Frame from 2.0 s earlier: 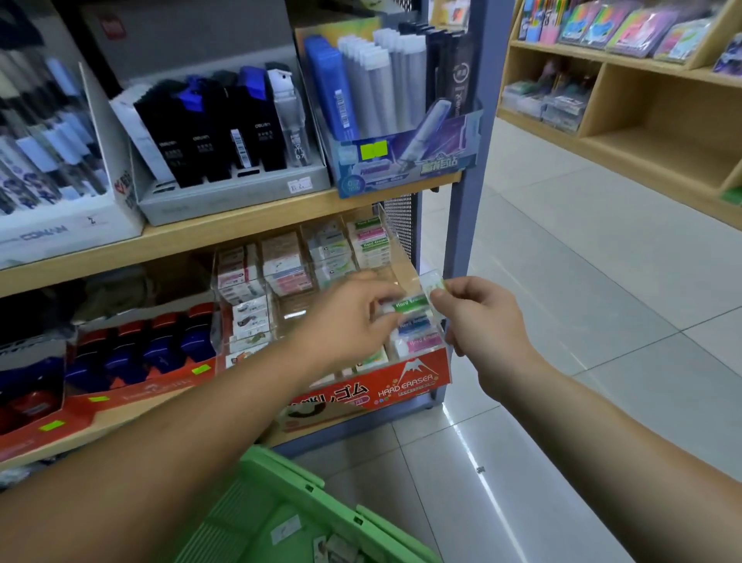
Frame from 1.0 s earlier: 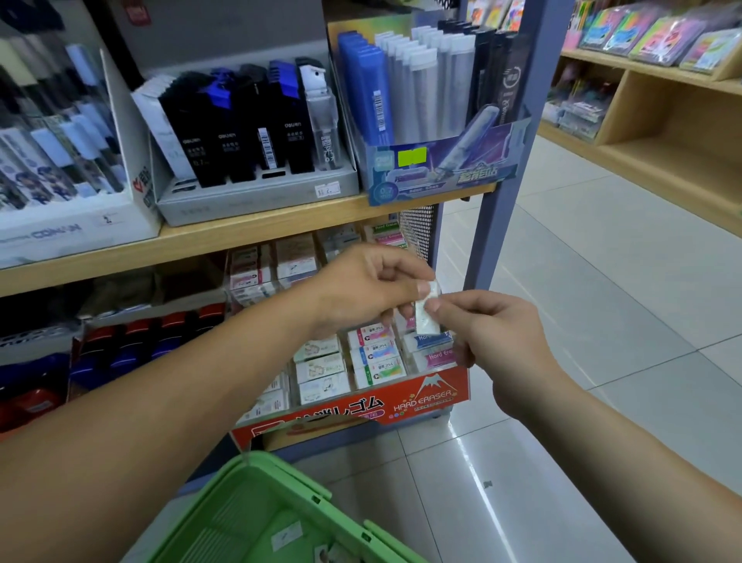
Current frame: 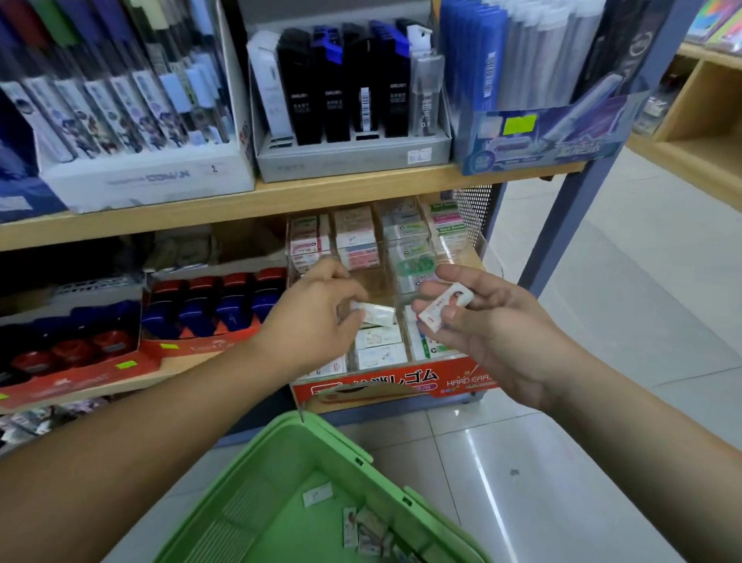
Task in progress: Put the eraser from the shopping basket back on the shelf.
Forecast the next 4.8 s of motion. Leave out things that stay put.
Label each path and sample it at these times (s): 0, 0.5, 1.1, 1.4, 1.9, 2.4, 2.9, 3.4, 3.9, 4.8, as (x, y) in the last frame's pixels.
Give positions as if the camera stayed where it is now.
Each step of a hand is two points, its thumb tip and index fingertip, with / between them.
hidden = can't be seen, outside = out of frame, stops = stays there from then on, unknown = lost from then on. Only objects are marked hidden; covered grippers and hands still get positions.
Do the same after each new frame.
white eraser with red picture: (446, 306) (436, 305) (297, 267) (319, 281) stops
left hand: (364, 311)/(367, 301) (364, 311)/(363, 300) (290, 271)/(285, 256) (312, 283)/(309, 267) (294, 307)/(298, 301) outside/(296, 542) outside outside outside outside/(342, 554)
right hand: (441, 315)/(436, 273) (431, 309)/(437, 285) (369, 271)/(360, 269) (368, 284)/(358, 275) (345, 323)/(343, 331) outside outside/(334, 528) outside/(329, 538) outside outside/(397, 549)

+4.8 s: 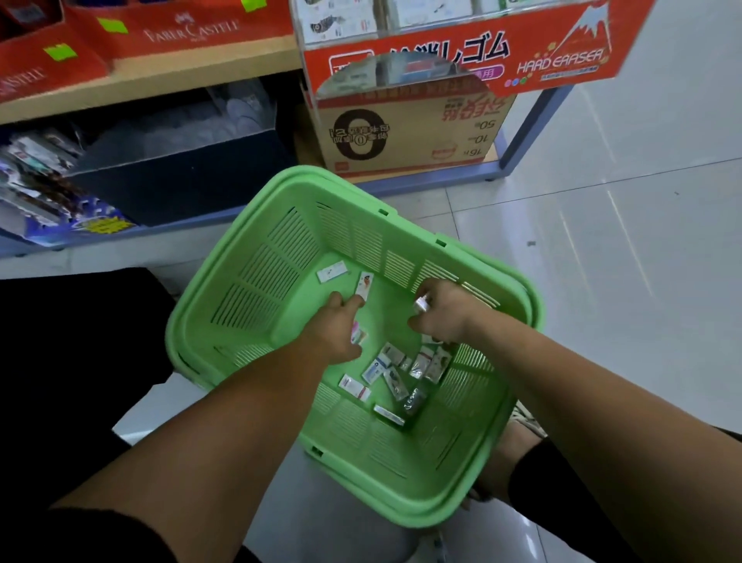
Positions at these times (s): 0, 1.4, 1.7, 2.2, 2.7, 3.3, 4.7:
handful of assorted erasers: (424, 303) (484, 59) outside outside outside outside outside
white eraser with pink label: hidden hidden (473, 11) outside outside outside outside
left hand: (360, 355)/(360, 303) (444, 10)/outside outside outside outside outside outside
right hand: (410, 320)/(415, 293) outside outside outside outside outside outside

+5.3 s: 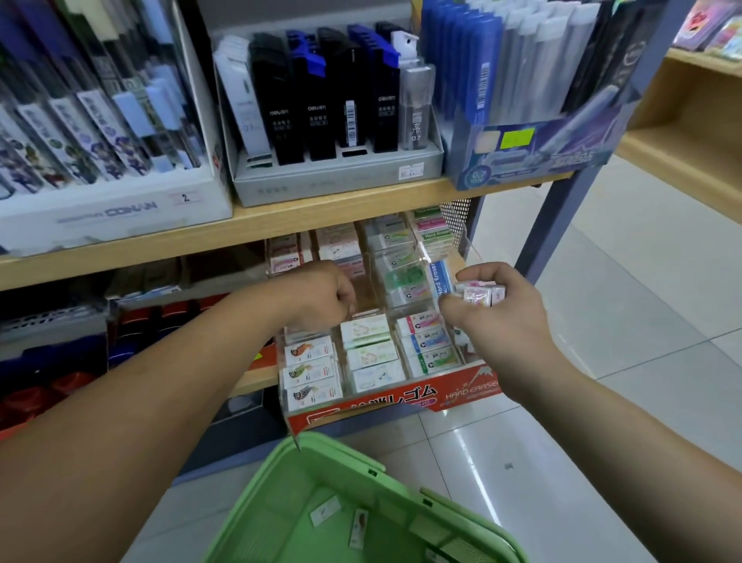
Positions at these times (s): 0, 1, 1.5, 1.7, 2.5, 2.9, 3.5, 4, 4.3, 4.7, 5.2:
handful of assorted erasers: (480, 294) (559, 290) (556, 297) (555, 298) (549, 294) (540, 296) (530, 312) (541, 295) (545, 297) (540, 296) (529, 308)
blue-sleeved Hard Eraser: (439, 280) (443, 278) (462, 283) (454, 279) (450, 286) (450, 286) (450, 286) (450, 286) (450, 286) (450, 286) hidden
pink-sleeved Hard Eraser: hidden hidden hidden hidden hidden (539, 295) (506, 283) (451, 259) (446, 273) stops
left hand: (349, 302)/(356, 310) (426, 282)/(439, 272) (455, 263)/(458, 264) (441, 264)/(447, 265) (433, 283)/(434, 278) (500, 242)/(488, 256) (491, 286)/(493, 280) (437, 262)/(446, 249) (441, 263)/(445, 265) (468, 253)/(474, 247) (465, 286)/(468, 268)
right hand: (438, 293)/(461, 278) (521, 271)/(543, 265) (519, 279)/(538, 274) (518, 281)/(539, 275) (511, 279)/(529, 270) (497, 290)/(524, 272) (508, 279)/(504, 281) (497, 286)/(511, 283) (503, 287)/(515, 283) (501, 284)/(509, 281) (497, 272)/(491, 274)

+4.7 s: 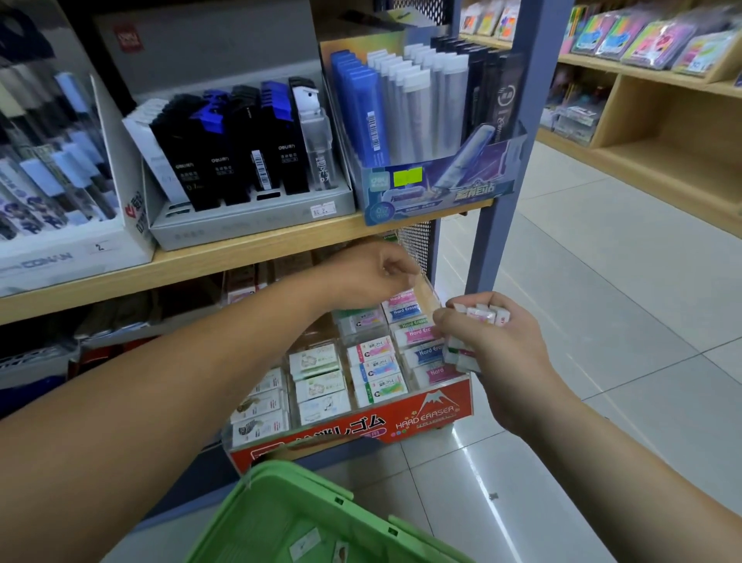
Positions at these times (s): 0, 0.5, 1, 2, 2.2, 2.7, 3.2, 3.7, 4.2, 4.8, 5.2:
handful of assorted erasers: (475, 320) (461, 333) (421, 328) (382, 344) (381, 346) (343, 349) (340, 352) (350, 357) (372, 341) hidden hidden
white eraser with green label: hidden (413, 311) (323, 291) hidden hidden (319, 335) stops
white eraser with green picture: hidden hidden hidden (313, 344) (303, 334) (229, 308) (238, 332) stops
white eraser with faint print: hidden hidden hidden (364, 332) (365, 334) (325, 334) (310, 342) (298, 346) (296, 337) (312, 382) (313, 382)
left hand: (414, 280)/(422, 272) (400, 314)/(405, 295) (311, 293)/(315, 271) (332, 321)/(342, 316) (322, 313)/(330, 307) (249, 312)/(247, 305) (253, 328)/(272, 313) (250, 311)/(267, 308) (292, 325)/(302, 306) (330, 377)/(334, 363) (324, 393)/(335, 352)
right hand: (436, 310)/(448, 306) (423, 300)/(427, 300) (381, 335)/(389, 309) (343, 340)/(345, 311) (339, 340)/(348, 316) (308, 352)/(324, 330) (303, 357)/(306, 338) (309, 358)/(313, 332) (332, 321)/(351, 323) (362, 340)/(343, 338) (355, 349)/(349, 330)

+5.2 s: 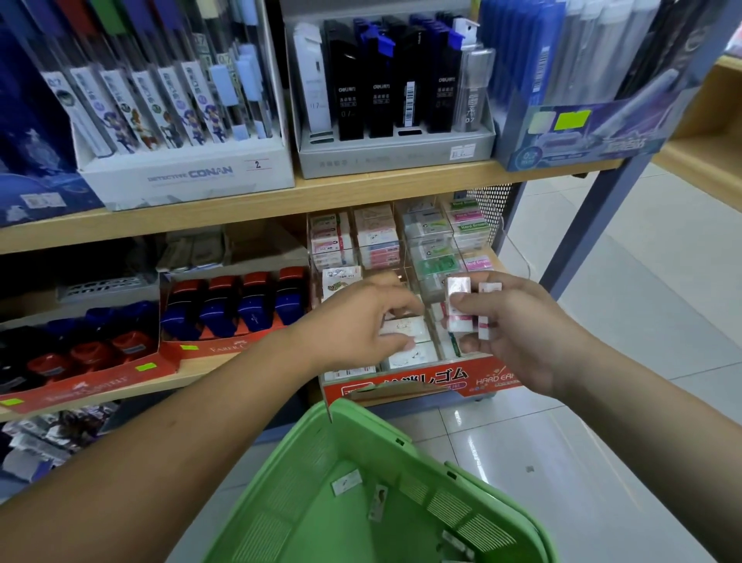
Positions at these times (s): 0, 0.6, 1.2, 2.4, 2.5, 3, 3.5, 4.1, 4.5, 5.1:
white eraser with faint print: (405, 330) (399, 310) stops
white eraser with pink label: (459, 303) (405, 282) (386, 258) (395, 270) (395, 270) (396, 271) (396, 272) hidden hidden hidden
white eraser with pink label: (488, 310) (463, 308) (455, 286) (439, 285) (440, 282) (443, 285) (396, 290) (386, 286) stops
left hand: (414, 341)/(424, 305) (404, 286)/(409, 275) (372, 249)/(381, 246) (385, 258)/(394, 260) (421, 261)/(426, 253) (412, 290)/(426, 276) (383, 286)/(394, 282) (356, 374)/(353, 389) outside outside
right hand: (452, 302)/(443, 283) (437, 287)/(428, 289) (451, 274)/(445, 262) (452, 281)/(456, 270) (454, 281)/(457, 274) (462, 263)/(448, 287) (445, 277)/(436, 287) (397, 396)/(414, 422) outside outside/(396, 553)

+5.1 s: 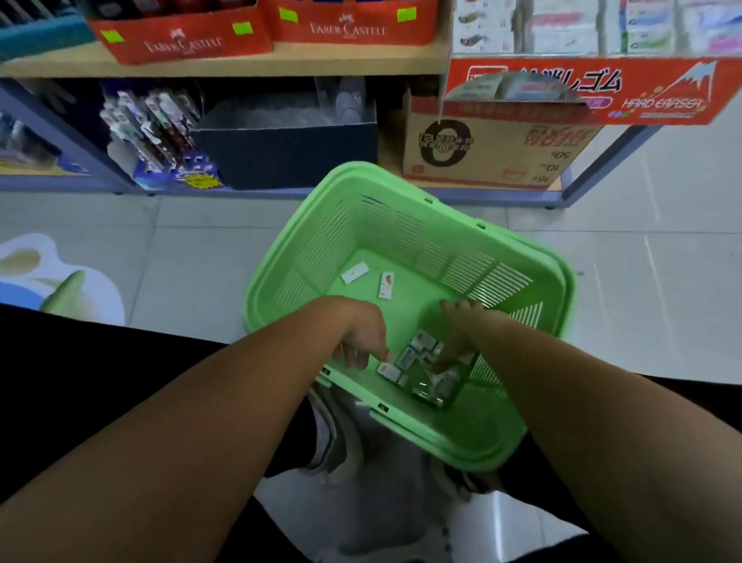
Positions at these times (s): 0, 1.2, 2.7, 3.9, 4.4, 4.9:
handful of white erasers: hidden (436, 351) (472, 287) (601, 197) (622, 89) (615, 1)
handful of white and blue erasers: hidden (393, 362) (407, 388) (420, 174) (412, 54) outside
white eraser with faint print: hidden hidden hidden (493, 153) (515, 54) outside
left hand: (392, 359)/(374, 357) (390, 357)/(391, 336) (439, 401)/(423, 380) (482, 163)/(478, 156) (470, 14)/outside outside
right hand: (433, 372)/(443, 296) (453, 378)/(434, 358) (456, 273)/(446, 266) (514, 138)/(513, 196) (542, 36)/(545, 64) outside

